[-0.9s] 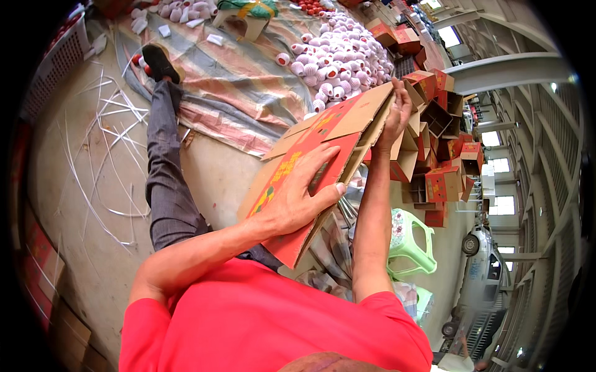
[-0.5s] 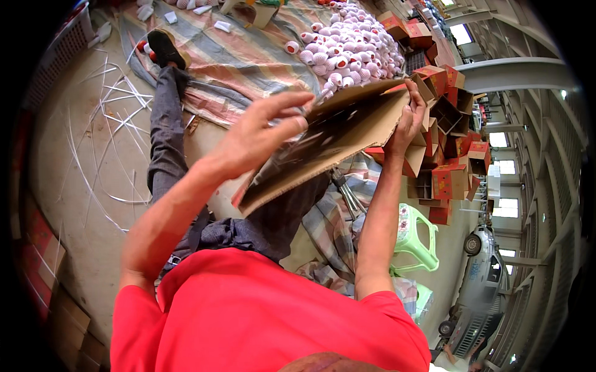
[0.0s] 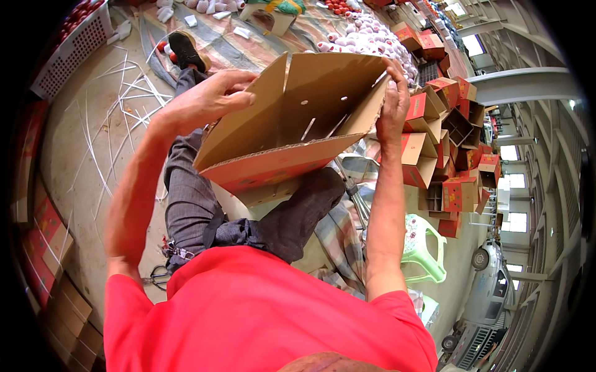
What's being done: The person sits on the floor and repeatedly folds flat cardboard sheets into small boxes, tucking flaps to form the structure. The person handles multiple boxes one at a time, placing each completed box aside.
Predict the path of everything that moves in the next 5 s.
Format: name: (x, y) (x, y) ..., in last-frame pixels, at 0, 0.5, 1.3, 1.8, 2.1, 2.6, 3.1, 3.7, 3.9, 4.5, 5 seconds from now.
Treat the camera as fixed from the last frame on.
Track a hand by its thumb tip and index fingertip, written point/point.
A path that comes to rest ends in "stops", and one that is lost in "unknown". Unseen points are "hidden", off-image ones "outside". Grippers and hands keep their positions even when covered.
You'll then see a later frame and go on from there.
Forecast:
red and brown cardboard box: (293, 126) (219, 129) (257, 147) (342, 127) (390, 147) (355, 157) (328, 163) (311, 165) (305, 154) (303, 160) (303, 182)
left hand: (248, 92)/(259, 82) (146, 127)/(161, 111) (139, 127)/(145, 116) (174, 99)/(179, 97) (227, 114)/(229, 100) (323, 180)/(337, 150) (319, 184)/(311, 172) (312, 162)/(302, 156) (280, 107)/(272, 109) (343, 120)/(332, 120) (312, 176)/(320, 158)
right hand: (392, 86)/(388, 68) (329, 134)/(333, 134) (343, 167)/(338, 164) (447, 147)/(444, 138) (425, 143)/(425, 133) (316, 165)/(316, 159) (411, 112)/(404, 97) (371, 78)/(359, 76) (413, 104)/(384, 94) (339, 151)/(325, 130) (308, 183)/(301, 173)

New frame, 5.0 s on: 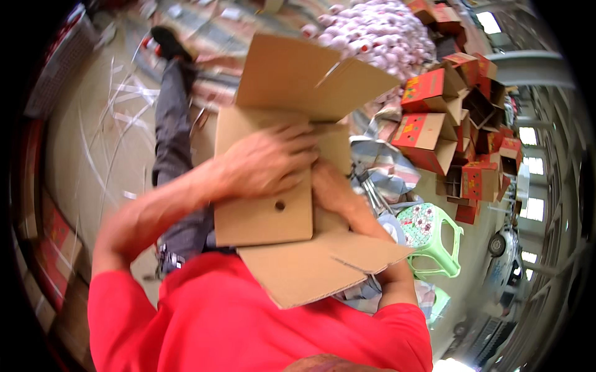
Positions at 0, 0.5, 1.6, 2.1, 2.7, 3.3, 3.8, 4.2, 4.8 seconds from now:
red and brown cardboard box: (293, 181) (300, 173) (274, 178) (276, 165) (264, 163) (263, 160) (272, 137) (274, 151) (258, 187)
left hand: (300, 178)/(310, 155) (260, 194)/(272, 166) (268, 164)/(270, 135) (236, 150)/(231, 117) (196, 178)/(209, 159) (211, 203)/(212, 197) (200, 179)/(204, 180) (200, 189)/(202, 164) (198, 211)/(209, 188)
right hand: (302, 180)/(295, 168) (355, 152)/(358, 142) (287, 179)/(291, 158) (311, 162)/(313, 149) (297, 156)/(306, 144) (293, 158)/(301, 144) (316, 187)/(352, 175) (290, 206)/(286, 195) (280, 223)/(279, 217)

